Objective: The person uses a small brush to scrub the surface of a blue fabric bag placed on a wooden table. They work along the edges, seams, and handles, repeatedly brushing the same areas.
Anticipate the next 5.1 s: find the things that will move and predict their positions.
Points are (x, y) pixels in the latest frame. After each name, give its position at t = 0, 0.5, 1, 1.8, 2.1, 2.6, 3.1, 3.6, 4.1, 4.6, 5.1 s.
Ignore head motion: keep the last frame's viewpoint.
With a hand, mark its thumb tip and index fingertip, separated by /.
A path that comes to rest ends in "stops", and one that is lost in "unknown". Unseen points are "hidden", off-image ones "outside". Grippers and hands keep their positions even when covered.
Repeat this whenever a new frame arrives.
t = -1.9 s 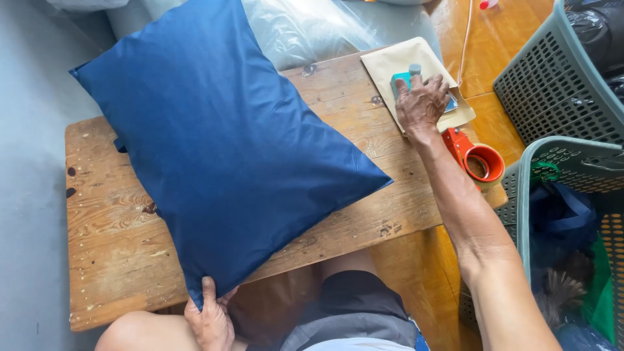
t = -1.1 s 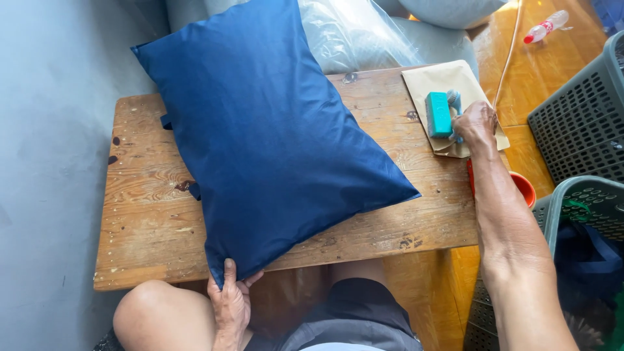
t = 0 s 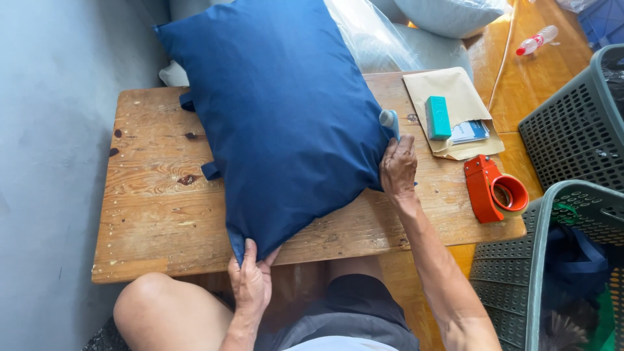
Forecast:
stuffed navy blue fabric bag: (283, 117) (287, 136) (285, 138) (287, 143) (286, 143) (282, 145) (285, 147) (284, 146) (284, 148) (278, 152) (273, 150)
small light blue brush: (392, 127) (314, 229) (262, 259) (254, 263) (292, 242) (303, 238) (298, 235) (299, 237) (292, 244) (266, 260) (273, 256)
left hand: (248, 240)/(246, 227) (208, 261)/(227, 249) (224, 261)/(234, 261) (235, 258)/(240, 258) (240, 260)/(241, 257) (227, 260)/(230, 256) (244, 257)/(253, 256) (247, 249)/(255, 255) (260, 248)/(267, 250) (254, 244)/(259, 248) (259, 246)/(272, 249)
right hand: (394, 141)/(397, 142) (328, 241)/(321, 218) (272, 270)/(263, 250) (267, 277)/(260, 255) (300, 251)/(292, 233) (311, 250)/(305, 229) (306, 247)/(300, 228) (305, 249)/(299, 228) (300, 257)/(294, 237) (278, 274)/(267, 255) (280, 271)/(272, 252)

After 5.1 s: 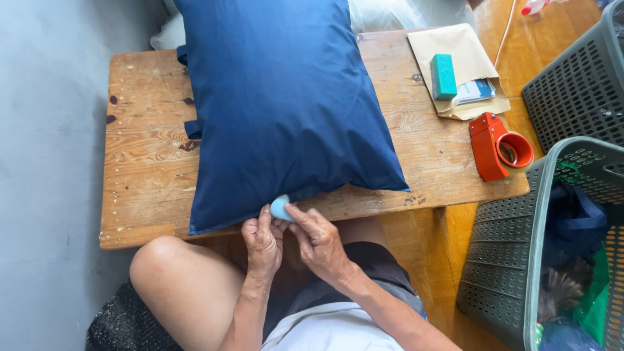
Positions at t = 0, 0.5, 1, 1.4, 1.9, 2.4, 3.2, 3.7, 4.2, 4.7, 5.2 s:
stuffed navy blue fabric bag: (280, 105) (279, 92) (282, 93) (279, 94) (281, 97) (284, 95) (279, 95) (275, 96) (274, 94) (281, 93) (285, 89)
small light blue brush: (285, 210) (291, 205) (295, 201) (305, 199) (335, 194) (324, 201) (385, 188) (392, 190) (374, 197) (405, 193) (434, 197)
left hand: (269, 204)/(281, 206) (271, 201)/(284, 203) (281, 194)/(289, 194) (288, 196)/(297, 197) (311, 190)/(320, 196) (305, 193)/(322, 195) (332, 188)/(349, 194) (345, 181)/(362, 189) (353, 188)/(364, 192) (384, 182)/(396, 186) (381, 185)/(397, 189)
right hand: (291, 225)/(283, 207) (300, 219)/(293, 197) (303, 215)/(297, 194) (311, 213)/(305, 192) (340, 209)/(337, 186) (328, 217)/(326, 196) (384, 201)/(389, 180) (391, 203)/(395, 181) (375, 213)/(376, 194) (405, 208)/(409, 190) (433, 209)/(440, 190)

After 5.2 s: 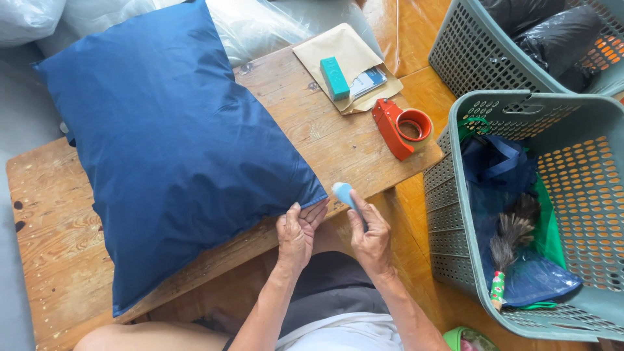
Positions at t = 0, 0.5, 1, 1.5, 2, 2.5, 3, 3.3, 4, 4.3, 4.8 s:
stuffed navy blue fabric bag: (168, 146) (171, 160) (163, 153) (178, 161) (162, 165) (165, 150) (160, 154) (156, 160) (163, 153) (165, 154) (159, 155)
small light blue brush: (347, 197) (340, 192) (356, 139) (269, 196) (269, 160) (164, 307) (186, 264) (265, 176) (260, 162) (251, 153) (289, 100)
left hand: (300, 201)/(317, 200) (215, 291)/(219, 289) (75, 296)/(71, 310) (164, 297)/(161, 316) (188, 221)/(142, 180) (160, 186)/(138, 160) (158, 186)/(137, 161) (163, 192)/(135, 161) (163, 240)/(126, 160) (157, 237)/(123, 159) (148, 235)/(120, 156)
right hand: (351, 209)/(350, 189) (344, 208)/(351, 185) (344, 149)/(345, 145) (274, 207)/(272, 197) (276, 169)/(269, 168) (176, 311)/(168, 303) (199, 265)/(198, 261) (268, 192)/(266, 191) (264, 170)/(265, 171) (252, 158)/(255, 155) (287, 112)/(291, 118)

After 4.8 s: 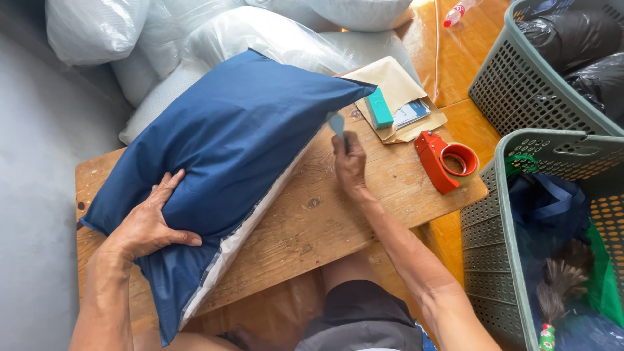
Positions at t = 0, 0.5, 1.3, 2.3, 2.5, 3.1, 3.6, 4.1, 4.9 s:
stuffed navy blue fabric bag: (216, 171) (216, 171) (220, 171) (230, 162) (227, 146) (229, 149) (239, 158) (229, 158) (230, 159)
small light blue brush: (337, 127) (348, 107) (390, 66) (306, 249) (272, 228) (278, 223) (253, 254) (241, 277) (226, 291)
left hand: (200, 246)/(183, 169) (198, 243)/(182, 168) (221, 253)/(190, 181) (215, 202)/(192, 191) (201, 177)/(173, 163) (215, 271)/(223, 273) (217, 290)/(222, 289) (221, 290)/(218, 282) (206, 294)/(223, 289)
right hand: (335, 137)/(337, 143) (346, 116)/(346, 122) (385, 78)/(385, 86) (312, 252)/(319, 251) (282, 233)/(287, 231) (261, 235)/(274, 240) (258, 261)/(255, 251) (248, 284)/(250, 285) (235, 297)/(234, 294)

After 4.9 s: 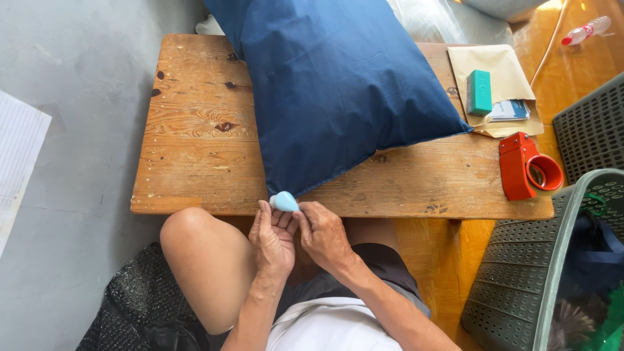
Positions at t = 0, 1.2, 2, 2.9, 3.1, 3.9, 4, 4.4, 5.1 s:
stuffed navy blue fabric bag: (331, 83) (324, 85) (325, 86) (322, 85) (315, 90) (319, 93) stops
small light blue brush: (287, 203) (333, 182) (346, 177) (362, 180) (331, 191) (368, 185) (346, 187) (386, 182) (350, 188)
left hand: (262, 200)/(276, 201) (292, 195)/(300, 195) (306, 187)/(315, 191) (332, 176)/(331, 182) (314, 191)/(312, 198) (322, 189)/(320, 182) (324, 188)/(324, 186) (319, 185)/(320, 181) (341, 189)/(339, 197)
right hand: (294, 211)/(291, 209) (339, 195)/(333, 180) (349, 191)/(346, 174) (368, 193)/(368, 171) (336, 205)/(332, 185) (370, 198)/(372, 178) (350, 200)/(348, 180) (390, 195)/(390, 175) (353, 204)/(353, 183)

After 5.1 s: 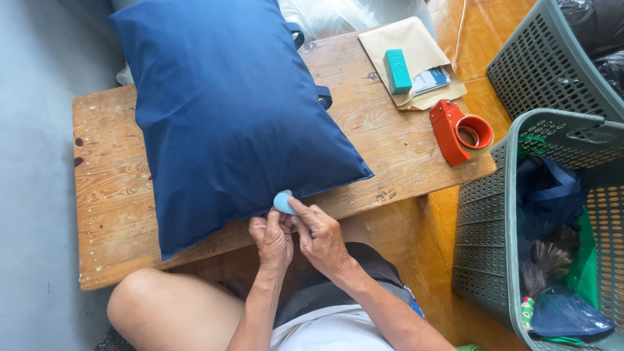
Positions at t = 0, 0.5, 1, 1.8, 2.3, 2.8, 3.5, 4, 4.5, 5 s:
stuffed navy blue fabric bag: (232, 119) (231, 117) (231, 114) (231, 113) (231, 111) (231, 112) (229, 112) (219, 120) (220, 121) (223, 117)
small light blue brush: (287, 204) (311, 196) (315, 197) (345, 184) (364, 177) (382, 175) (357, 172) (343, 210) (300, 160) (286, 177)
left hand: (284, 204)/(284, 213) (300, 193)/(304, 193) (304, 194)/(310, 194) (335, 183)/(340, 184) (349, 170)/(352, 168) (347, 176)/(349, 171) (342, 184)/(344, 180) (242, 245)/(232, 256) (238, 253)/(208, 248) (227, 244)/(206, 233)
right hand: (294, 218)/(287, 199) (318, 212)/(316, 191) (321, 211)/(318, 193) (349, 199)/(349, 181) (369, 192)/(369, 175) (387, 188)/(390, 170) (361, 184)/(358, 166) (352, 222)/(348, 204) (288, 176)/(289, 158) (285, 190)/(293, 197)

